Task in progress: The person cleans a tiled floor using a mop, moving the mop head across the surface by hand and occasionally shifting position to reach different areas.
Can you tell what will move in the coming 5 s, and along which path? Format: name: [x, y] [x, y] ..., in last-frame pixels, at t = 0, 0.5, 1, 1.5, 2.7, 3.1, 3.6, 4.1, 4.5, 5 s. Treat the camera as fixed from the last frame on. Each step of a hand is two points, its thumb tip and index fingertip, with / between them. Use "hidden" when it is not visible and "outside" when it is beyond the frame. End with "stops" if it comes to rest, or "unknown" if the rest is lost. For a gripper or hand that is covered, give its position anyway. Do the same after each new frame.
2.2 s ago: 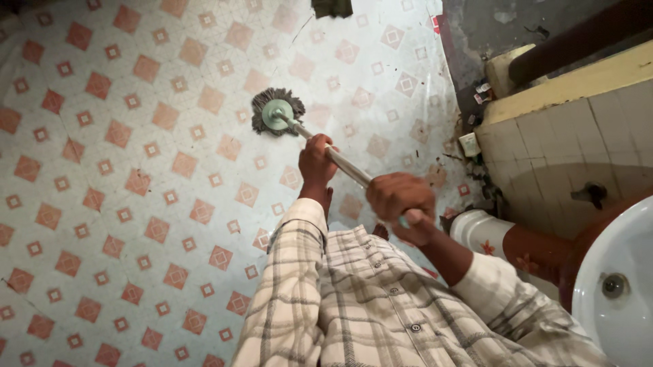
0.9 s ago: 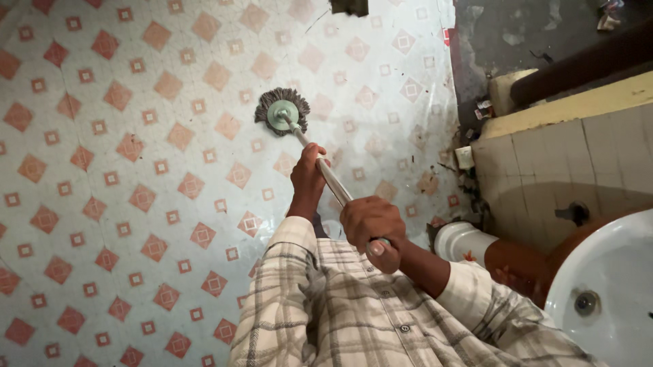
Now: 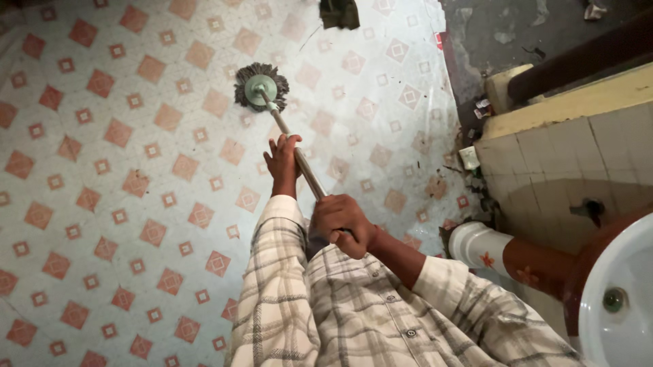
mop with round green head and metal handle: [282, 124] [315, 177] [322, 180] [310, 159] [319, 170] [336, 189] [315, 149] [289, 114] [302, 145] [330, 195]
left hand: [297, 151]/[299, 139] [343, 185]/[335, 181] [349, 193]/[343, 191] [341, 172]/[335, 170] [342, 180]/[340, 178] [355, 193]/[351, 192] [339, 165]/[338, 163] [313, 141]/[311, 136] [325, 164]/[323, 160] [349, 202]/[344, 200]
right hand: [332, 231]/[335, 235] [405, 292]/[412, 297] [433, 298]/[415, 296] [424, 249]/[403, 254] [411, 277]/[414, 285] [444, 312]/[434, 309] [417, 256]/[404, 258] [357, 205]/[363, 216] [377, 252]/[382, 255] [418, 316]/[418, 320]

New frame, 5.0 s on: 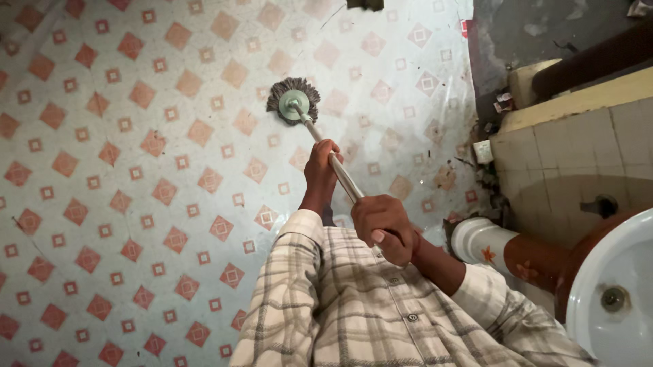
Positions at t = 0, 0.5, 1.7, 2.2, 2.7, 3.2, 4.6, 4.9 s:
mop with round green head and metal handle: [313, 131] [307, 102] [268, 46] [276, 69] [301, 120] [310, 138] [276, 2] [277, 14]
left hand: [339, 155]/[335, 153] [337, 134]/[333, 128] [300, 97]/[300, 92] [311, 115]/[311, 111] [333, 156]/[332, 151] [333, 171]/[333, 167] [298, 69]/[299, 64] [299, 74]/[301, 68]
right hand: [372, 230]/[376, 243] [381, 179]/[369, 196] [298, 118]/[306, 135] [313, 159]/[320, 170] [339, 236]/[344, 245] [347, 271]/[345, 276] [270, 59]/[274, 86] [276, 79]/[282, 100]

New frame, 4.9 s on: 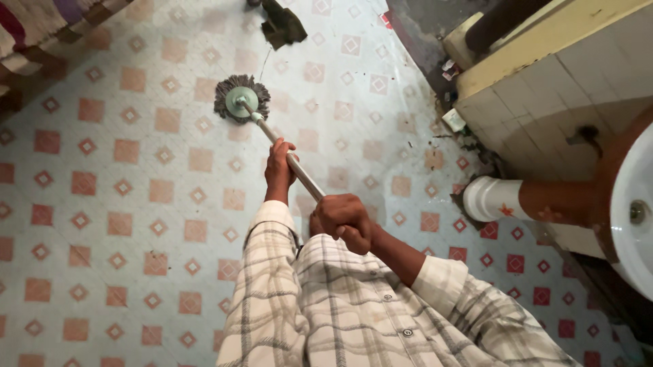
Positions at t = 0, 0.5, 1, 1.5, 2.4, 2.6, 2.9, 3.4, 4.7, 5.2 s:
mop with round green head and metal handle: [268, 131] [320, 176] [326, 185] [316, 169] [295, 138] [296, 140] [297, 148] [314, 176] [299, 143] [251, 104]
left hand: [293, 157]/[292, 150] [339, 186]/[337, 180] [348, 194]/[346, 188] [343, 182]/[341, 176] [319, 158]/[318, 153] [320, 158]/[318, 153] [320, 162]/[318, 157] [335, 180]/[332, 177] [321, 161]/[319, 156] [285, 134]/[280, 126]
right hand: [337, 227]/[343, 235] [435, 281]/[430, 283] [454, 297]/[441, 295] [447, 266]/[431, 269] [401, 223]/[393, 228] [397, 223]/[394, 228] [393, 233]/[394, 237] [425, 269]/[422, 273] [413, 223]/[405, 231] [332, 166]/[334, 181]

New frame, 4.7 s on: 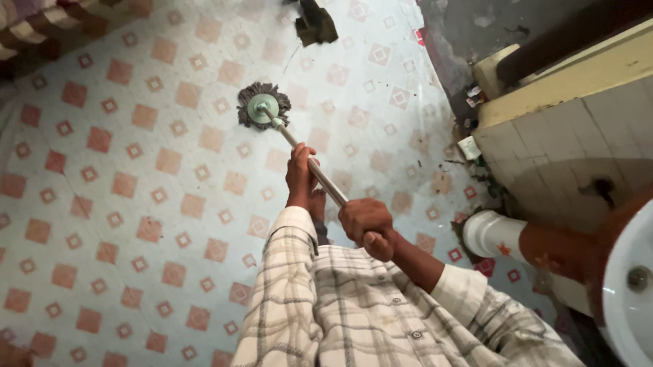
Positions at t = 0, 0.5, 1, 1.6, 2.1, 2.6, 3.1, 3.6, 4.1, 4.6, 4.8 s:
mop with round green head and metal handle: [288, 137] [250, 90] [260, 96] [315, 152] [315, 150] [265, 108] [226, 79] [235, 81] [268, 108] [280, 120] [277, 114]
left hand: [314, 160]/[313, 155] [286, 127]/[282, 118] [295, 130]/[291, 120] [339, 167]/[335, 159] [338, 165]/[333, 158] [298, 140]/[293, 131] [268, 117]/[264, 109] [276, 116]/[272, 107] [303, 131]/[298, 124] [315, 140]/[308, 133] [314, 136]/[305, 129]
right hand: [367, 236]/[364, 243] [297, 162]/[303, 179] [318, 163]/[328, 177] [433, 231]/[430, 239] [431, 228]/[425, 236] [346, 179]/[352, 189] [279, 128]/[293, 146] [303, 126]/[316, 138] [371, 146]/[378, 157] [397, 158]/[403, 165] [396, 146]/[400, 155]

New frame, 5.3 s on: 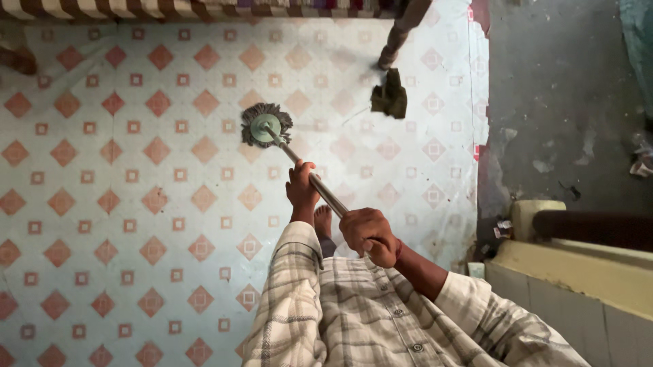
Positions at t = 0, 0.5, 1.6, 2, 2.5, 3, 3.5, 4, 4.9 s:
mop with round green head and metal handle: [291, 154] [261, 115] [269, 124] [301, 150] [312, 154] [279, 117] [233, 83] [214, 70] [268, 82]
left hand: [317, 177]/[313, 169] [293, 146]/[289, 137] [299, 153]/[296, 146] [329, 169]/[322, 163] [336, 171]/[331, 164] [308, 144]/[305, 137] [274, 117]/[269, 111] [261, 108]/[256, 102] [301, 111]/[298, 109]
right hand: [362, 240]/[366, 251] [313, 177]/[321, 192] [335, 202]/[340, 204] [397, 225]/[401, 229] [422, 218]/[423, 226] [367, 156]/[374, 171] [297, 109]/[310, 125] [269, 91]/[282, 108] [368, 63]/[378, 78]

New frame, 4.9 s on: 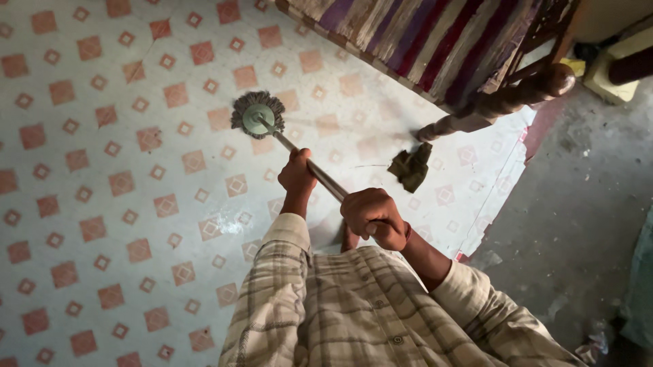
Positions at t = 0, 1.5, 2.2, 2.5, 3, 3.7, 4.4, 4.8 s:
mop with round green head and metal handle: [286, 143] [230, 81] [218, 69] [243, 83] [285, 105] [248, 80] [201, 53] [229, 79]
left hand: [310, 164]/[309, 160] [269, 118]/[266, 107] [262, 110]/[261, 105] [281, 118]/[281, 113] [312, 130]/[311, 124] [287, 121]/[285, 114] [249, 98]/[247, 94] [275, 117]/[273, 113]
right hand: [367, 225]/[372, 235] [295, 126]/[302, 148] [276, 114]/[286, 129] [328, 129]/[335, 136] [400, 118]/[398, 145] [340, 100]/[342, 130] [267, 82]/[280, 105] [319, 112]/[326, 130]

